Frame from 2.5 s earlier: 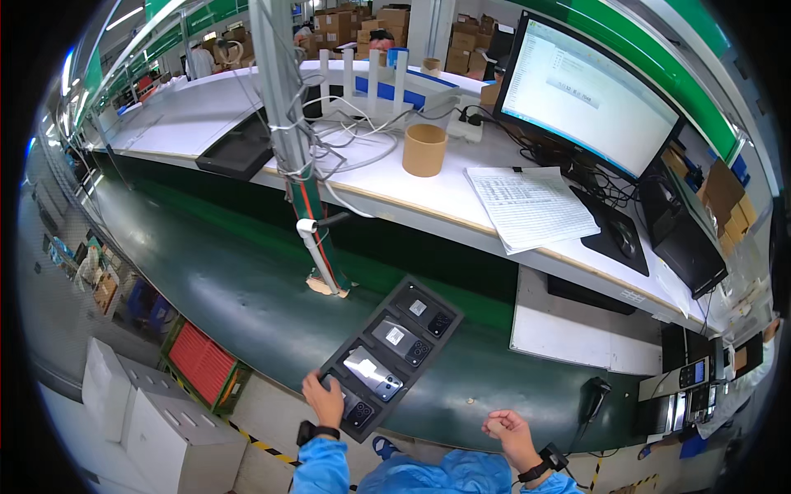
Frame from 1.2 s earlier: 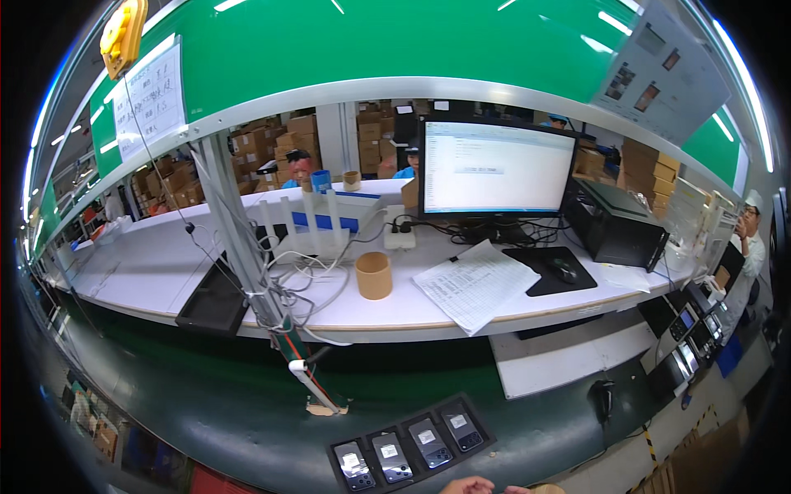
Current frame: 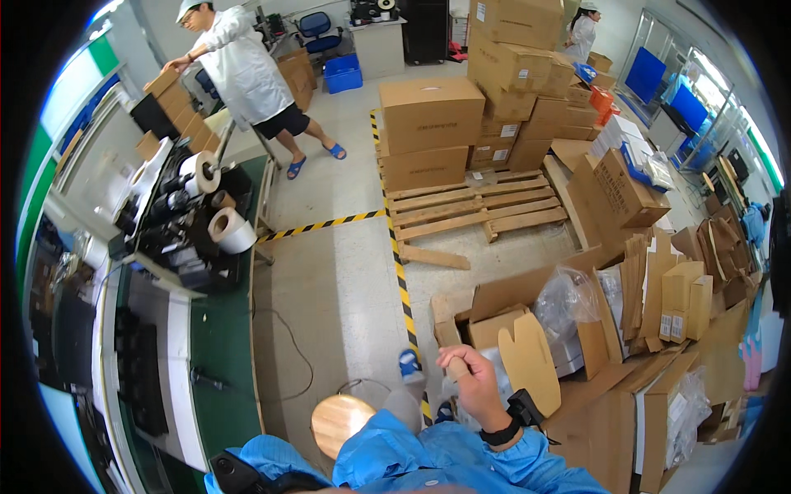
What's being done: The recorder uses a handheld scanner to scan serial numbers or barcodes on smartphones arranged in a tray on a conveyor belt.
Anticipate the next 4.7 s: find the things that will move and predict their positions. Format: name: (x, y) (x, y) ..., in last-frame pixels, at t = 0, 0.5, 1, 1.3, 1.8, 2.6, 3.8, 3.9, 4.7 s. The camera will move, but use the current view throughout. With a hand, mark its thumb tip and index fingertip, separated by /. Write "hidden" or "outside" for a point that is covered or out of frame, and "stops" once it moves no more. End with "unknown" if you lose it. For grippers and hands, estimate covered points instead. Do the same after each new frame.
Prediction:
small beige tape roll: (457, 368) (364, 197) (324, 102) hidden hidden hidden hidden hidden hidden
left hand: outside (302, 214)/(304, 210) (320, 110)/(325, 99) (322, 69)/(330, 73) (332, 35)/(337, 37) (267, 49)/(270, 49) (146, 127)/(148, 128) (144, 131)/(146, 132) (103, 202)/(104, 202)
right hand: (451, 362)/(443, 367) (370, 182)/(358, 186) (319, 99)/(332, 93) (318, 69)/(322, 58) (325, 33)/(328, 31) (261, 41)/(250, 51) (144, 119)/(140, 132) (141, 123)/(138, 136) (99, 190)/(97, 199)

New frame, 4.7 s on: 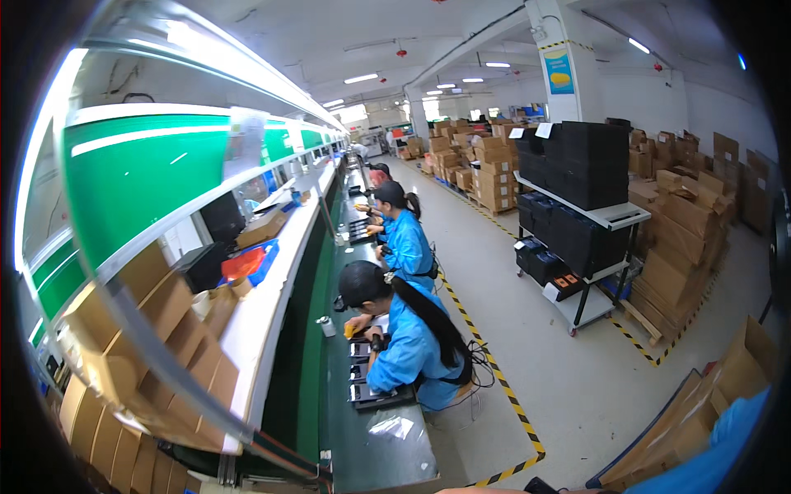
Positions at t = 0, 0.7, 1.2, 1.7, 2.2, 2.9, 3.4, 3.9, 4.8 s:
small beige tape roll: hidden (560, 300) (531, 239) (485, 215) (407, 201) (291, 197) (295, 188) (300, 178) (413, 197)
black-handled scissors: hidden hidden hidden hidden hidden hidden hidden (294, 176) (400, 206)
left hand: outside (539, 298)/(544, 305) (485, 163)/(498, 163) (457, 194)/(460, 196) (418, 218)/(420, 219) (395, 210)/(395, 212) (388, 203)/(388, 206) (389, 200)/(389, 204) (402, 207)/(401, 210)
right hand: outside (553, 296)/(548, 296) (527, 238)/(525, 240) (483, 214)/(482, 217) (404, 200)/(401, 201) (290, 190)/(287, 197) (279, 198)/(277, 201) (299, 173)/(295, 175) (415, 198)/(409, 201)

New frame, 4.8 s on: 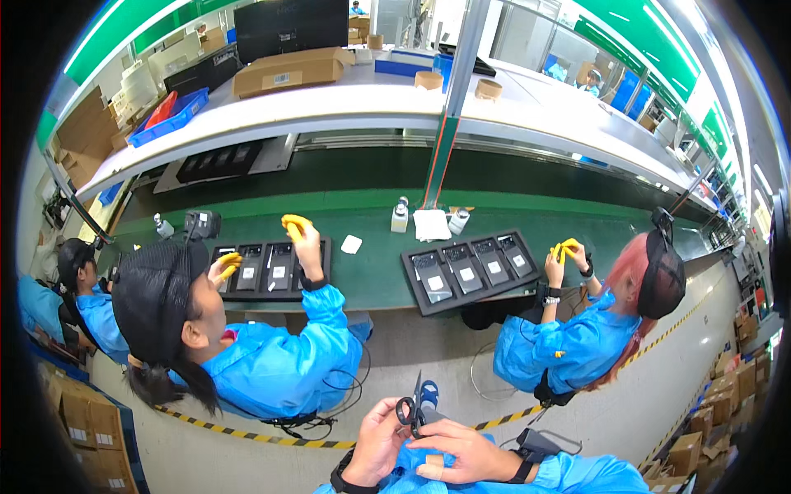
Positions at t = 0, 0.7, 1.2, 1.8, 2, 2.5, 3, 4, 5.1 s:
small beige tape roll: (434, 464) (461, 468) (471, 465) (432, 445) (423, 437) (432, 441) (445, 444) (436, 466) (446, 456)
black-handled scissors: (414, 405) (395, 419) (381, 474) (377, 430) (368, 433) (360, 425) outside outside outside
left hand: (406, 409)/(410, 402) (397, 446)/(412, 421) outside/(410, 474) (423, 444)/(410, 425) (418, 437)/(396, 422) (394, 452)/(378, 422) outside outside outside
right hand: (421, 472)/(412, 445) (460, 481)/(450, 414) (474, 471)/(443, 418) (444, 473)/(412, 420) (441, 477)/(431, 428) (448, 482)/(423, 422) (460, 484)/(439, 425) outside/(429, 454) (468, 492)/(439, 441)

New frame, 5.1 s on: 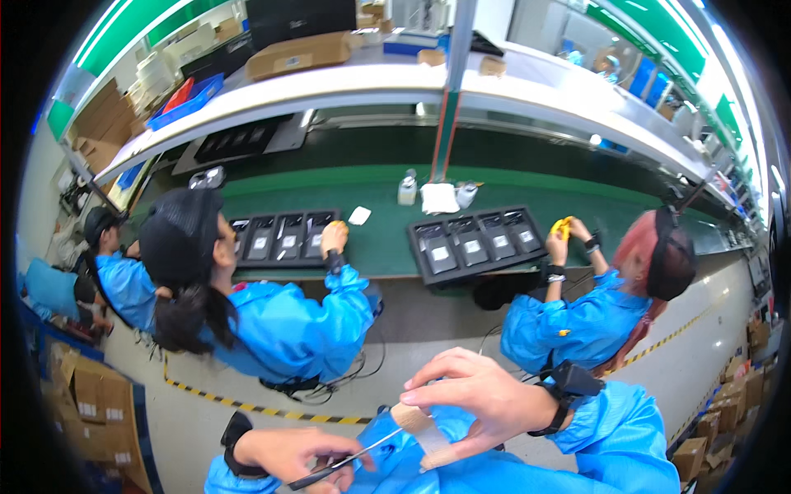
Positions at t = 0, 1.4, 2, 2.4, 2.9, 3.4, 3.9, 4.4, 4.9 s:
small beige tape roll: (407, 414) (456, 339) (457, 372) (459, 376) (458, 366) (429, 350) (417, 359) (411, 391) (446, 437)
black-handled scissors: (350, 458) (381, 382) (397, 297) (396, 292) (386, 280) hidden hidden hidden (419, 404)
left hand: outside/(370, 472) (398, 399)/(383, 386) (405, 322)/(397, 321) (401, 313)/(397, 309) (391, 307)/(393, 303) (417, 348)/(425, 338) (420, 366)/(431, 347) (417, 388)/(426, 378) (438, 432)/(444, 425)
right hand: (432, 459)/(397, 393) (444, 370)/(466, 315) (453, 390)/(467, 350) (453, 393)/(466, 356) (456, 381)/(467, 345) (430, 379)/(429, 326) (416, 399)/(420, 321) (422, 432)/(398, 352) (489, 438)/(384, 385)

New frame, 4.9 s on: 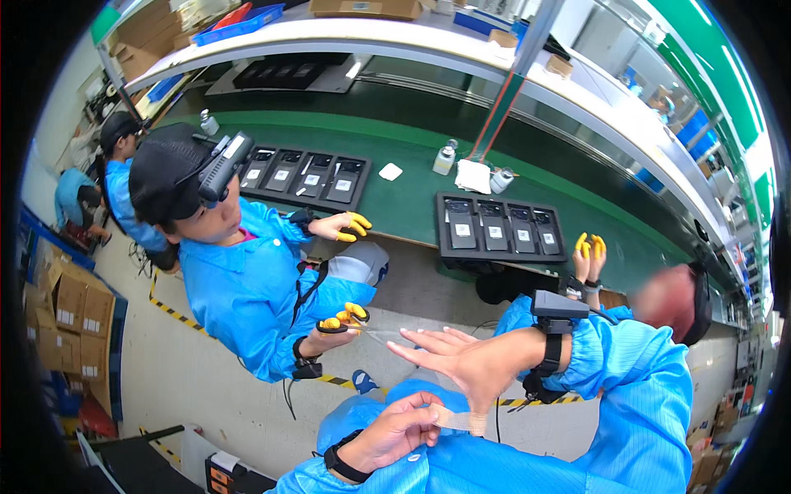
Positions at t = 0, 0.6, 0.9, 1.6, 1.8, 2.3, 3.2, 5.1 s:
small beige tape roll: (439, 416) (457, 386) (456, 380) (457, 374) (459, 379) (458, 383) (453, 387) (312, 415)
left hand: (432, 410)/(440, 403) (453, 389)/(456, 377) (454, 384)/(454, 370) (456, 381)/(462, 363) (455, 381)/(453, 370) (456, 385)/(450, 375) (452, 389)/(449, 377) (285, 407)/(305, 401)
right hand: (482, 428)/(394, 345) (498, 361)/(386, 321) (498, 354)/(382, 319) (494, 350)/(385, 322) (489, 352)/(384, 328) unknown

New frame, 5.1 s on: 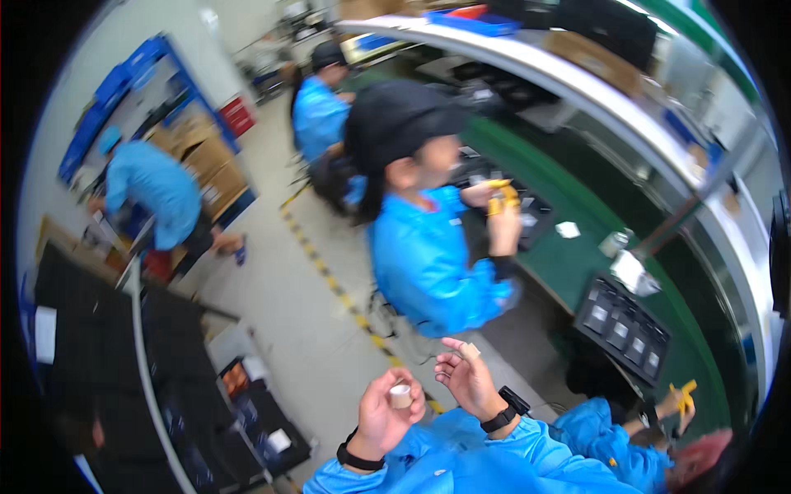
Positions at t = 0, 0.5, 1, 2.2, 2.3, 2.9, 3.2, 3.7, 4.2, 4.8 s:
small beige tape roll: (399, 396) (207, 384) (170, 253) (197, 119) (204, 113) (229, 84) (247, 72) (286, 49) (321, 33) (376, 12)
left hand: (381, 378)/(401, 383) (207, 379)/(212, 374) (182, 250)/(178, 245) (201, 118)/(202, 118) (208, 111)/(209, 111) (231, 82)/(231, 83) (249, 72)/(249, 72) (279, 49)/(279, 49) (318, 34)/(319, 35) (373, 13)/(375, 13)
right hand: (462, 347)/(446, 344) (225, 365)/(218, 345) (185, 238)/(177, 226) (202, 127)/(204, 128) (206, 119)/(209, 122) (229, 87)/(232, 88) (245, 77)/(249, 78) (273, 50)/(282, 47) (314, 30)/(326, 30) (371, 10)/(379, 10)

